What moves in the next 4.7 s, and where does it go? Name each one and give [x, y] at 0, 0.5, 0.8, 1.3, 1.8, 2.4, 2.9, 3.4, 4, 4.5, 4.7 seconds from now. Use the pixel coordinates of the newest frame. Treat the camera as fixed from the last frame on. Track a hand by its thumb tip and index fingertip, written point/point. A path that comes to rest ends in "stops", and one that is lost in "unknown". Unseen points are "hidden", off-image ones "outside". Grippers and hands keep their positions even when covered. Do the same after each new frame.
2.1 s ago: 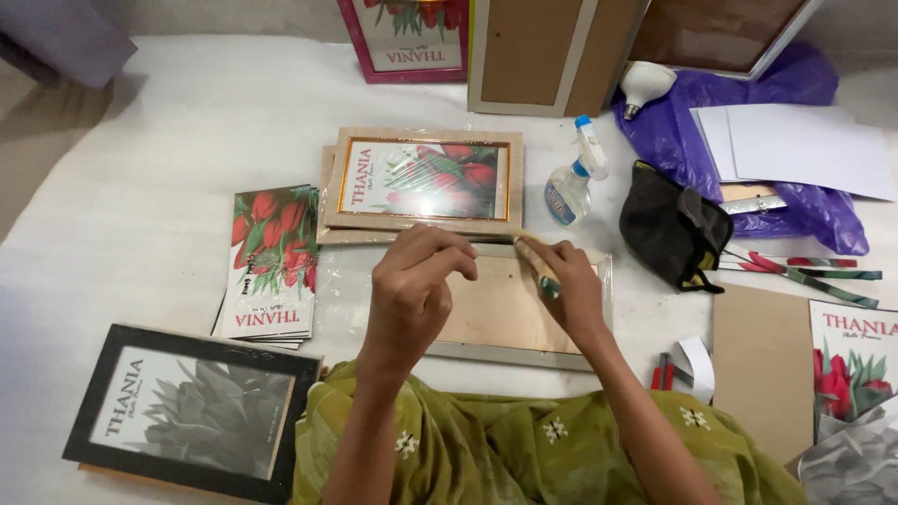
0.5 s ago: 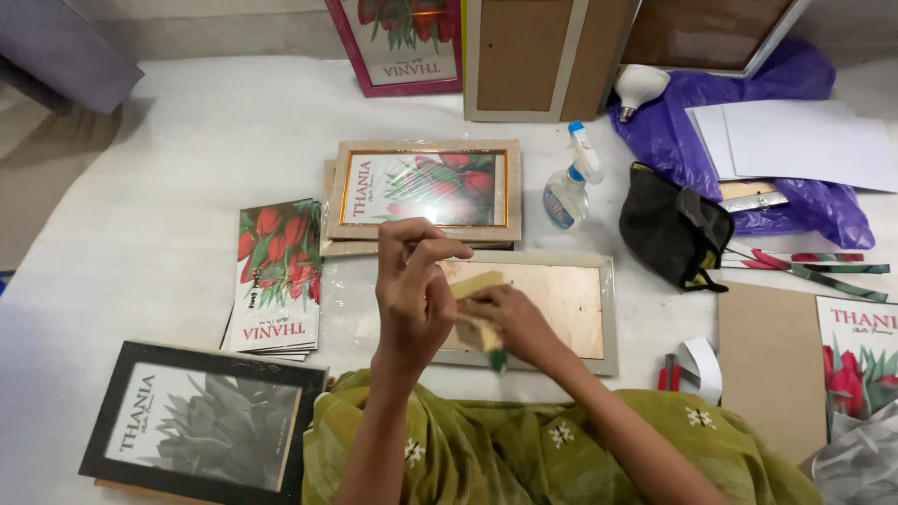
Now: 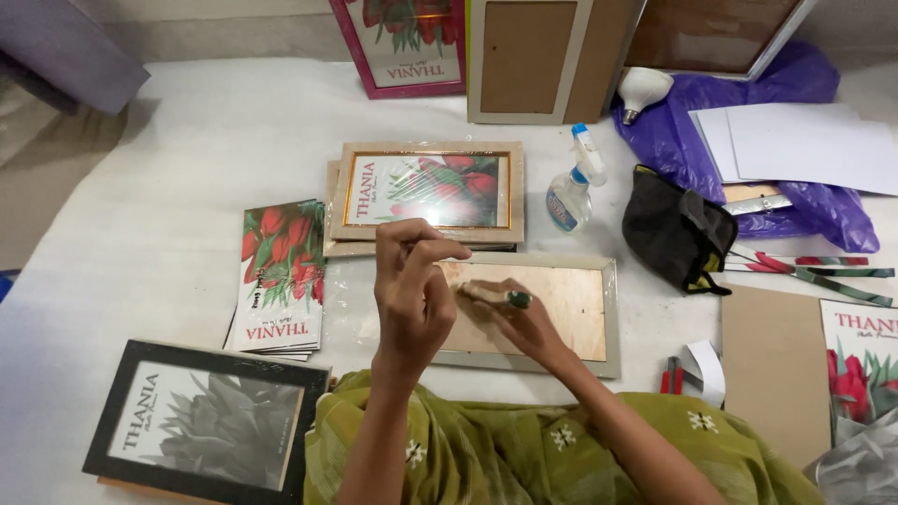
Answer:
wooden paintbrush with green-tipped handle: [487, 293] [540, 312] [608, 322] [476, 342] [550, 291] [482, 321] [589, 284] [489, 307] [526, 311] [541, 286] [543, 294]
left hand: [421, 264]/[469, 254] [424, 263]/[472, 257] [429, 260]/[473, 257] [444, 256]/[478, 254] [441, 254]/[479, 252] [454, 255]/[487, 255] [445, 254]/[483, 253] [445, 252]/[480, 251] [474, 294]/[468, 281] [484, 306]/[472, 299] [477, 305]/[470, 295]
right hand: [477, 308]/[470, 296] [526, 324]/[517, 299] [572, 324]/[592, 324] [460, 349]/[454, 344] [524, 287]/[541, 295] [469, 319]/[468, 315] [575, 290]/[578, 283] [481, 299]/[477, 291] [521, 332]/[508, 309] [540, 301]/[523, 287] [546, 308]/[528, 292]

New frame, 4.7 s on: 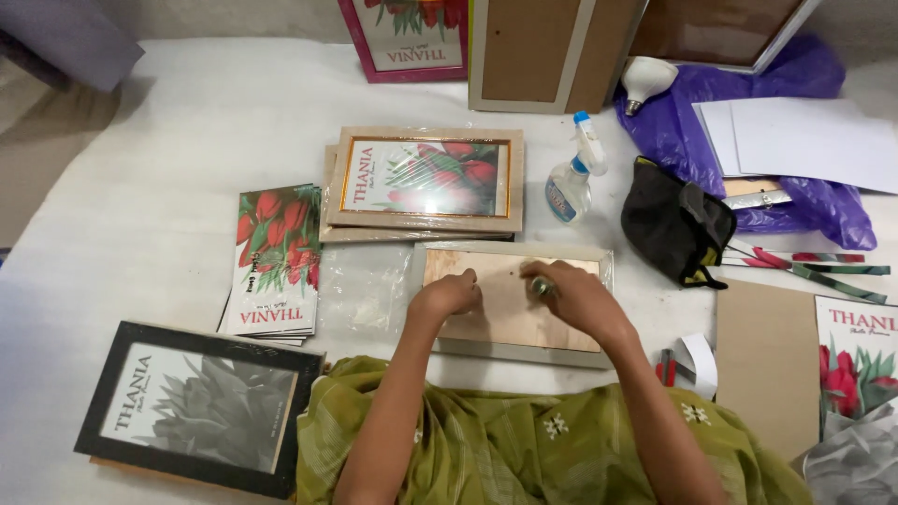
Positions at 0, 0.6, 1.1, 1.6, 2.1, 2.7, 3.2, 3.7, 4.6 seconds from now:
wooden paintbrush with green-tipped handle: [537, 283] [542, 273] [518, 319] [510, 349] [535, 290] [535, 290] [541, 272] [520, 284] [491, 306]
left hand: [472, 294]/[466, 285] [461, 292]/[462, 284] [460, 289]/[461, 285] [462, 291]/[462, 286] [465, 294]/[463, 287] [465, 293]/[462, 290] [466, 291]/[462, 289] [467, 292]/[461, 289] [442, 228]/[449, 208]
right hand: [540, 297]/[523, 281] [541, 304]/[517, 282] [504, 322]/[500, 316] [500, 356]/[498, 349] [541, 313]/[511, 305] [541, 313]/[520, 301] [540, 300]/[518, 278] [519, 301]/[507, 292] [504, 320]/[480, 320]

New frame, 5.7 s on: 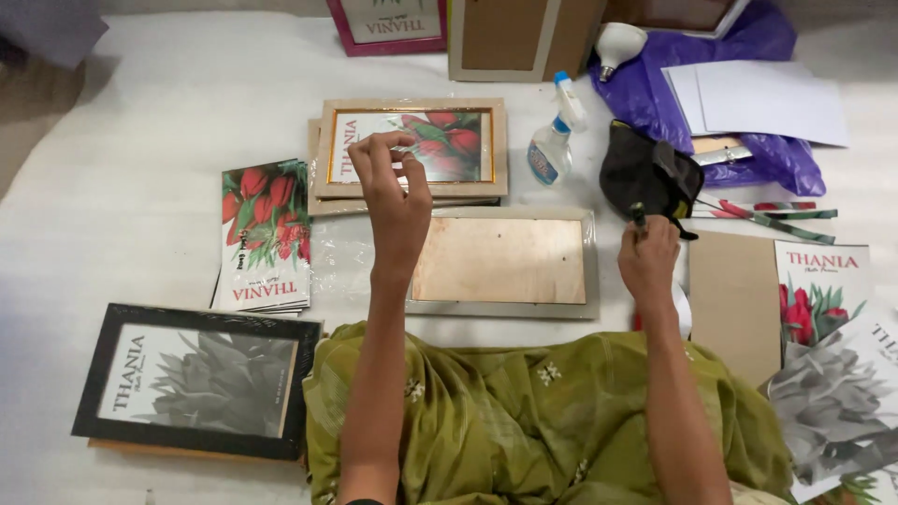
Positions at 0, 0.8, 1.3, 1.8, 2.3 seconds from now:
wooden paintbrush with green-tipped handle: [641, 233] [619, 246] stops
grey picture frame with plywood backing: [500, 261] [500, 261] [506, 260] [513, 259] [515, 249]
left hand: [412, 161]/[416, 143] [521, 310]/[516, 275] [522, 322]/[534, 278] [531, 320]/[548, 280] [550, 304]/[546, 271]
right hand: [628, 227]/[636, 228] [587, 279]/[594, 287] [565, 296]/[603, 299] [590, 288]/[597, 301] [604, 276]/[587, 277]

